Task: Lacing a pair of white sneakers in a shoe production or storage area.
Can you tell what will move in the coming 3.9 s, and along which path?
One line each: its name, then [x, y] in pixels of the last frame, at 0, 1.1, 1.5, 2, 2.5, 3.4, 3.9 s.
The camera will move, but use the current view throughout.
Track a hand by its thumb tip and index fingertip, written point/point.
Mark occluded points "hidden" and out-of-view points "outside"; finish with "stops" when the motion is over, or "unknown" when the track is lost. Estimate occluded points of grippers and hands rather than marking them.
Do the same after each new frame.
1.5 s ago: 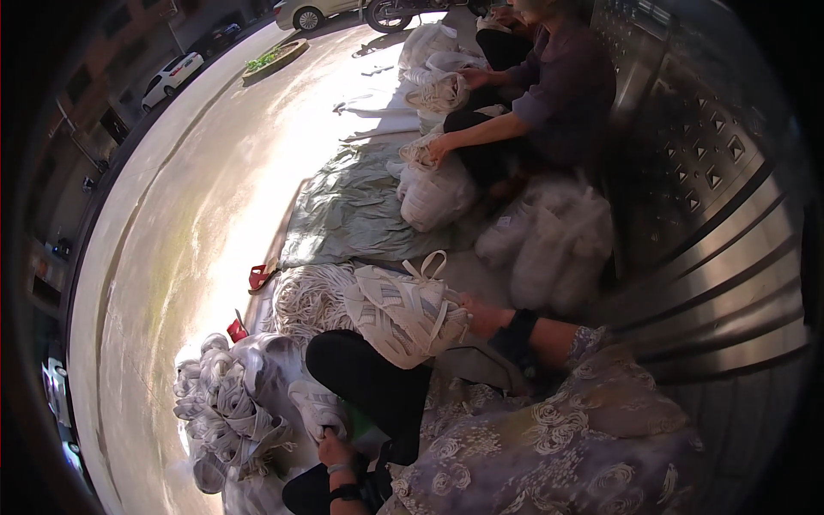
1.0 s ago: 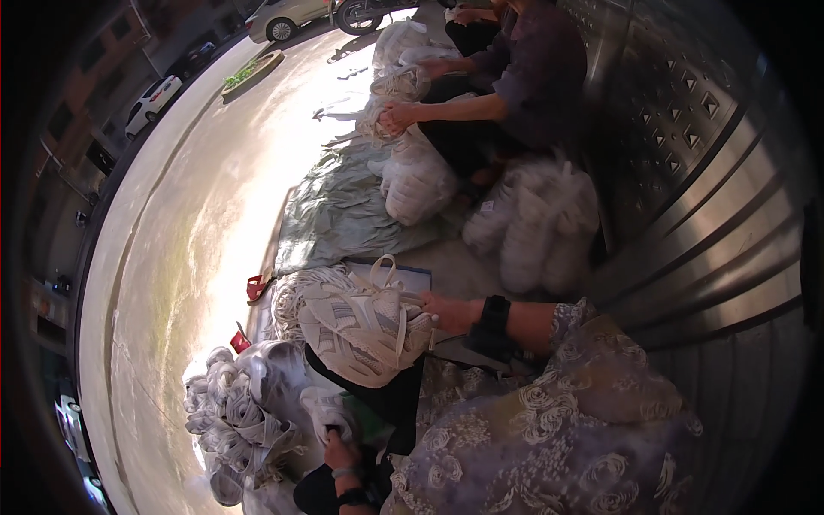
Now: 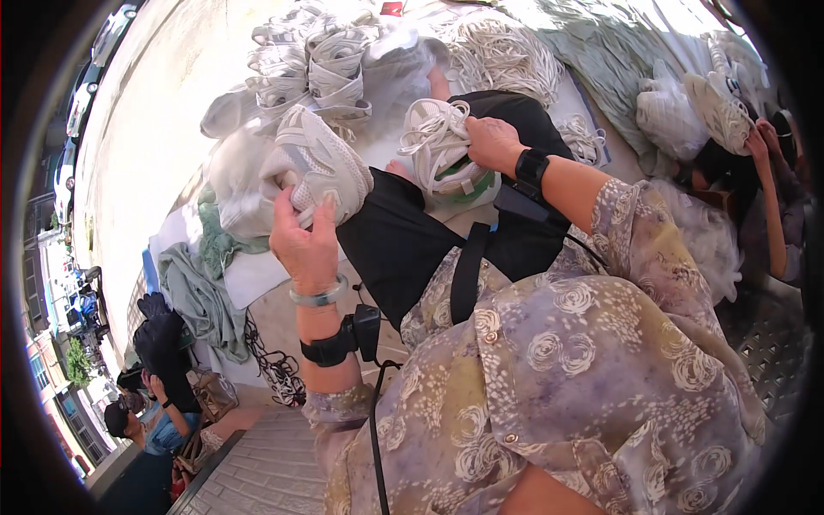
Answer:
laced white sneaker uppers (nested pair): [440, 144] [646, 156] stops
white sneaker upper with grey stripes: [322, 164] [444, 137] [443, 145] [439, 146] [457, 148] [453, 146] [449, 156]
left hand: [332, 197]/[303, 185] [463, 197]/[463, 172] [434, 185]/[431, 169] [474, 199]/[473, 178] [502, 216]/[496, 192] [463, 205]/[451, 191] [458, 198]/[442, 203]
right hand: [477, 144]/[476, 137] [491, 132]/[483, 128] [493, 125]/[488, 132] [476, 161]/[471, 140] [506, 167]/[502, 150] [502, 175]/[502, 167] [496, 183]/[499, 173]

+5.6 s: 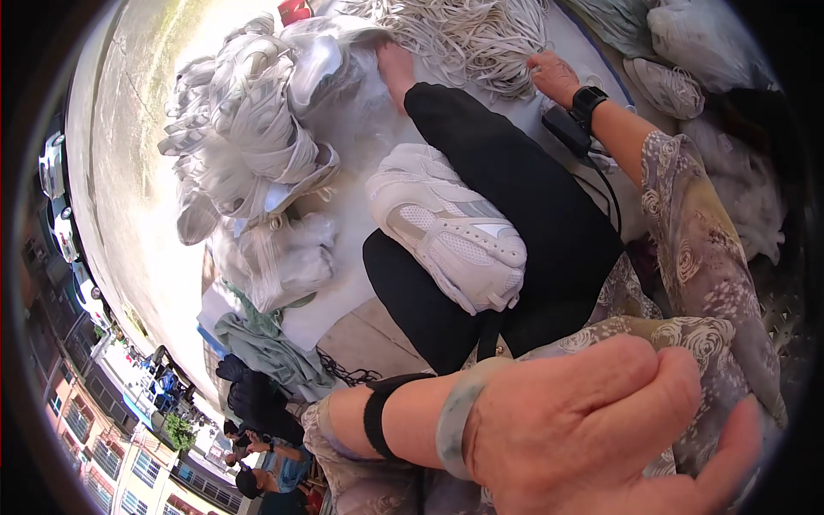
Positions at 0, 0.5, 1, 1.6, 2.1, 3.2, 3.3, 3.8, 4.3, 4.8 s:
flat white shoelace: hidden hidden [504, 47] [664, 383] [514, 336] [529, 206] [540, 223] [506, 284] [492, 310] [439, 230]
left hand: [669, 414]/[695, 402] [562, 249]/[574, 205] [524, 274]/[520, 238] [506, 372]/[512, 356] [477, 327]/[474, 320] [464, 301]/[459, 295] [469, 301]/[463, 292] [475, 320]/[470, 316] [496, 316]/[486, 312] [445, 256]/[423, 242]

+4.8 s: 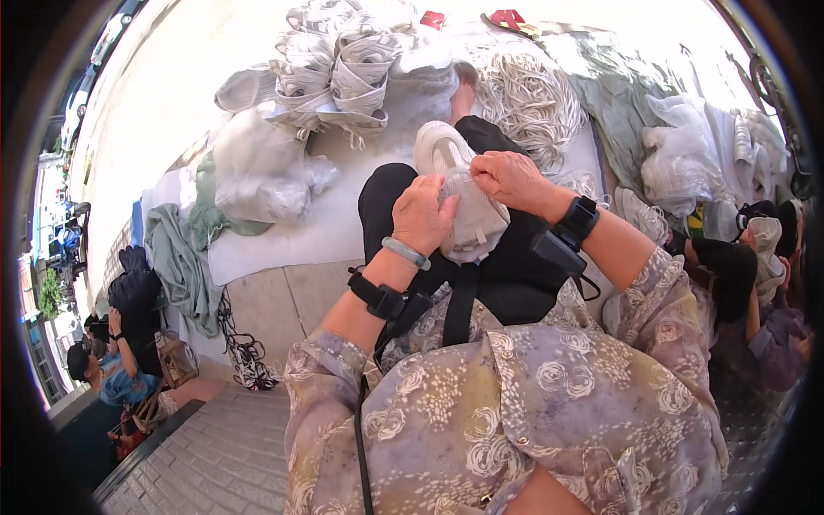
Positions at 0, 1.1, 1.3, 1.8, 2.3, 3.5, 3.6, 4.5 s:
flat white shoelace: [463, 175] [446, 170] [445, 172] [453, 175] [455, 174] [458, 174] [459, 172] [454, 181]
left hand: [452, 200]/[444, 181] [448, 196]/[432, 167] [448, 197]/[432, 168] [448, 187]/[433, 170] [450, 188]/[445, 178] [451, 189]/[449, 178] [452, 187]/[451, 176] [433, 191]/[428, 192]

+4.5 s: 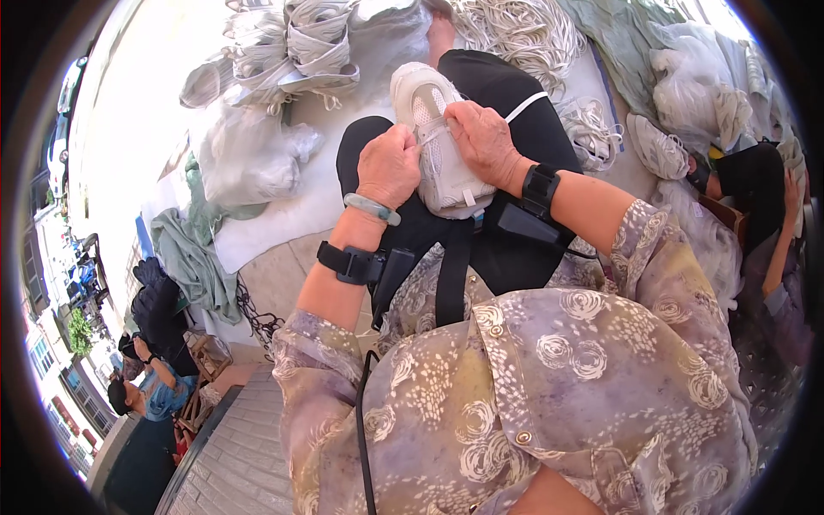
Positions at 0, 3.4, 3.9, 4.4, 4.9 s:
flat white shoelace: [434, 130] [422, 119] [474, 349] hidden [439, 112]

